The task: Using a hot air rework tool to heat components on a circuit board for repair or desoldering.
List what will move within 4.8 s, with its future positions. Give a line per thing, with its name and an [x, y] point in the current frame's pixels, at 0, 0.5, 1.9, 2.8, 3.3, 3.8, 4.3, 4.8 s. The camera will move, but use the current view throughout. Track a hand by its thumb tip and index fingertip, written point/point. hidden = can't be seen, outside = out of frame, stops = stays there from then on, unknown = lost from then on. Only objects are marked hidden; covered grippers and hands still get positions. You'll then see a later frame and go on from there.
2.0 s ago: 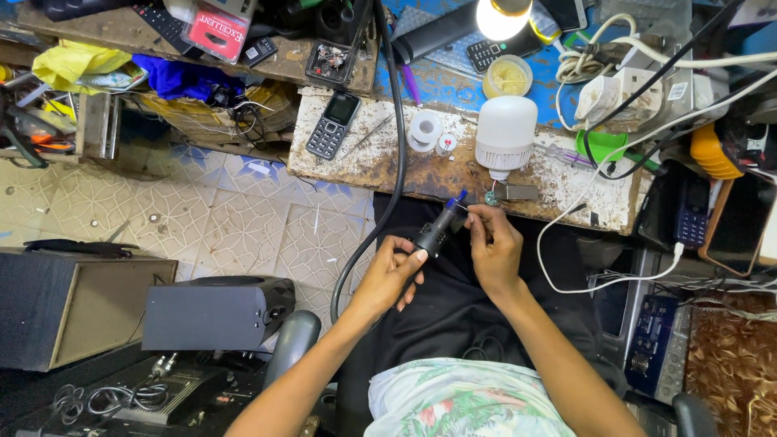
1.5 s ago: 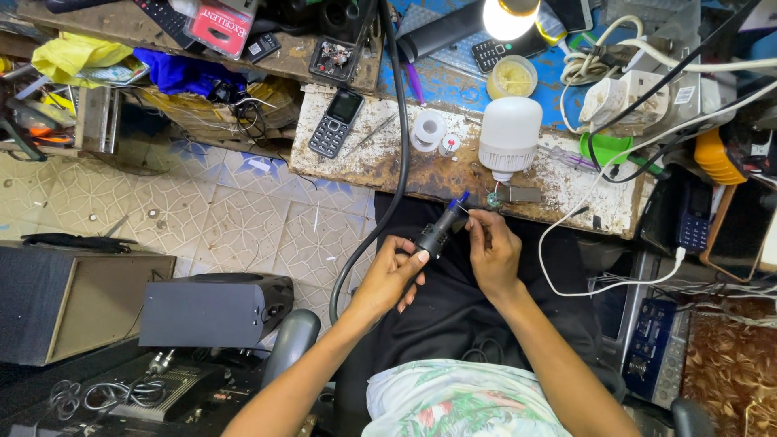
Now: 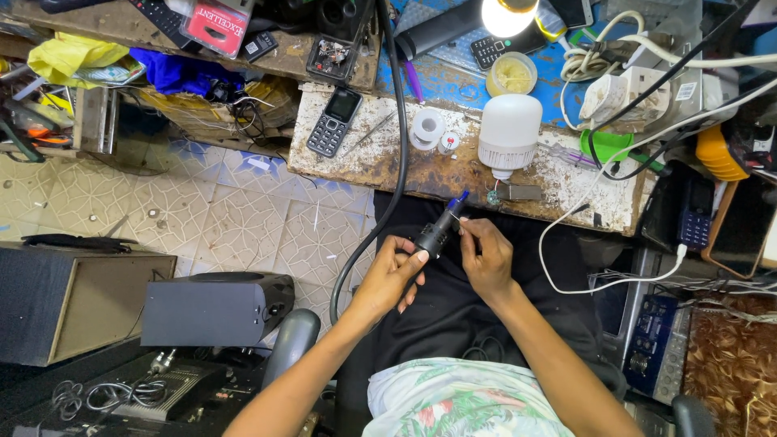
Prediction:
right hand: [464, 227]/[461, 223] [464, 222]/[462, 219] [464, 221]/[461, 218] [463, 225]/[460, 221] [478, 214]/[473, 212] [471, 217]/[466, 215] stops

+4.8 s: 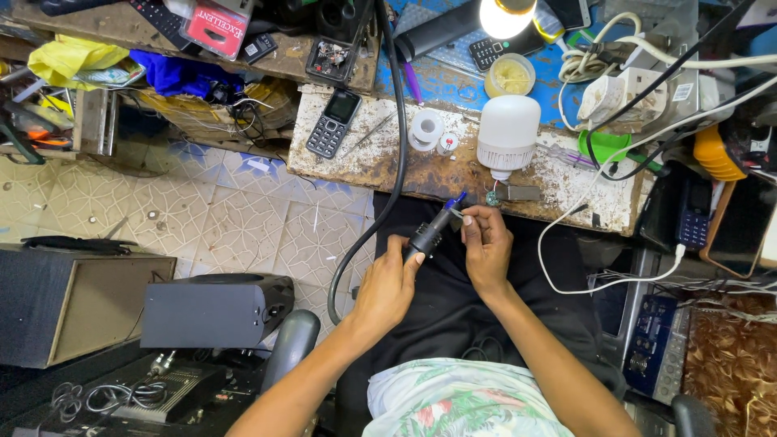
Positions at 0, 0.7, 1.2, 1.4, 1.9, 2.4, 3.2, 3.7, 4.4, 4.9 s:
left hand: [416, 255]/[409, 249] [417, 254]/[410, 248] [421, 258]/[408, 244] [422, 258]/[408, 244] [423, 259]/[408, 244] [424, 260]/[408, 244] [424, 261]/[408, 244] [424, 261]/[408, 244] [427, 265]/[412, 251] [427, 267]/[410, 255]

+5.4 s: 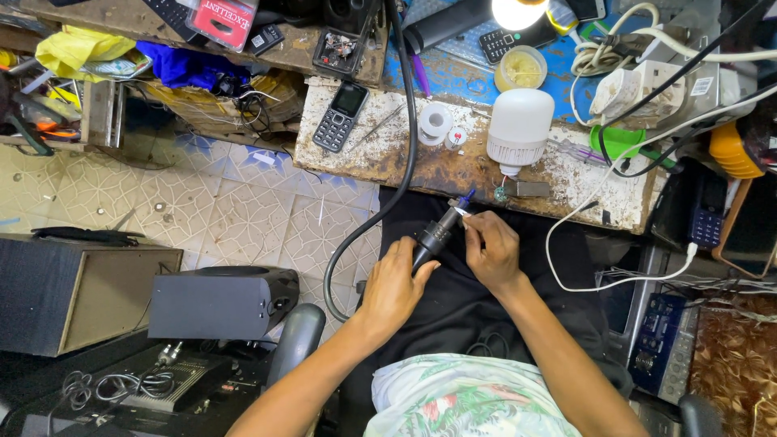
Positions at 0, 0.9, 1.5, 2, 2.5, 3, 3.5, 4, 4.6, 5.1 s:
right hand: [468, 222]/[465, 220] [473, 216]/[468, 214] [475, 216]/[471, 213] [469, 221]/[466, 220] [468, 221]/[466, 220] [476, 216]/[474, 213] [470, 222]/[469, 221] [485, 181]/[483, 167] outside [443, 0]/outside

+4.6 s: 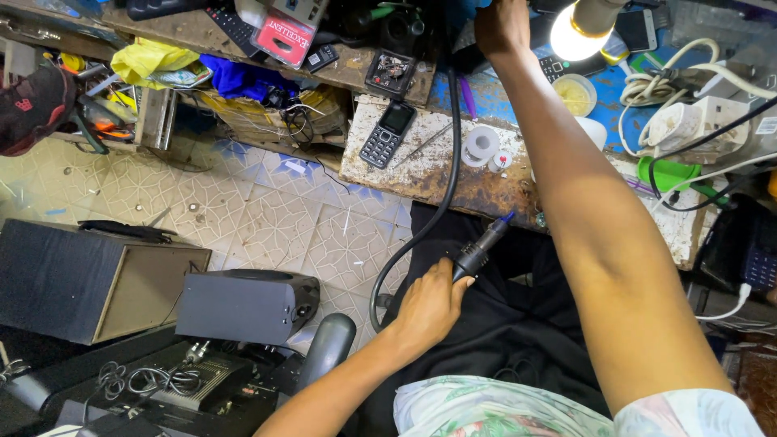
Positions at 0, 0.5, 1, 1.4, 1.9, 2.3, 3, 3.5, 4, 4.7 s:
left hand: [469, 279]/[451, 269] [470, 280]/[452, 280] [469, 280]/[451, 281] [470, 279]/[453, 281] [472, 280]/[452, 283] [472, 280]/[452, 283] [472, 281]/[453, 284] [472, 281]/[453, 280] [469, 283]/[451, 280] [467, 291]/[444, 287]
right hand: [493, 19]/outside [494, 24]/outside [485, 29]/outside outside outside outside outside [649, 163]/[649, 170] [515, 234]/[517, 230] [504, 238]/[503, 232]

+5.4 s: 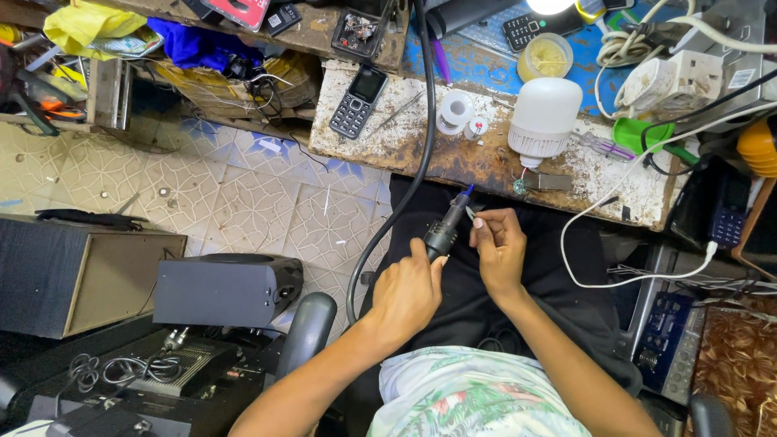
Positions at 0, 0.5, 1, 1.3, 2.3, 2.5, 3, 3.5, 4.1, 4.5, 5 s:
small thin metal blade: [470, 214] [471, 215] [474, 211] [477, 206] [459, 202] [458, 202] [494, 202] [469, 203] [467, 202] [462, 211] [465, 211]
right hand: [479, 217]/[476, 216] [478, 221]/[475, 220] [481, 218]/[478, 215] [487, 210]/[485, 207] [474, 200]/[461, 199] [473, 199]/[459, 202] [512, 198]/[500, 199] [484, 199]/[474, 201] [485, 197]/[475, 197] [480, 204]/[470, 206] [482, 205]/[473, 206]

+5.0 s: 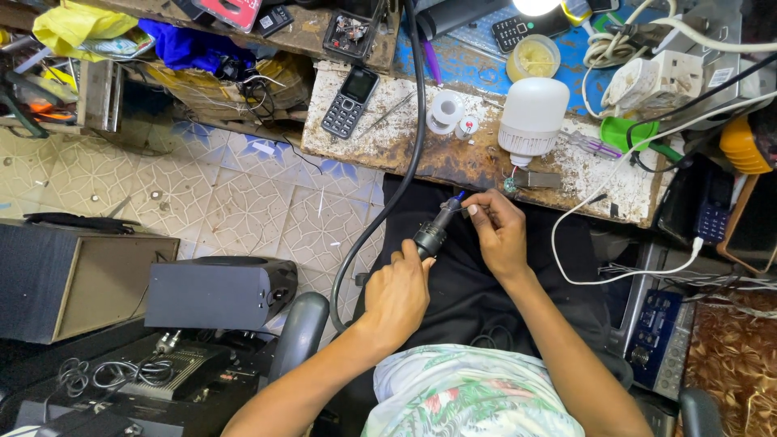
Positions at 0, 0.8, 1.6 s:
small thin metal blade: [456, 209] [455, 210] [490, 188]
right hand: [472, 202]/[463, 204] [472, 204]/[460, 206] [492, 199]/[499, 201]

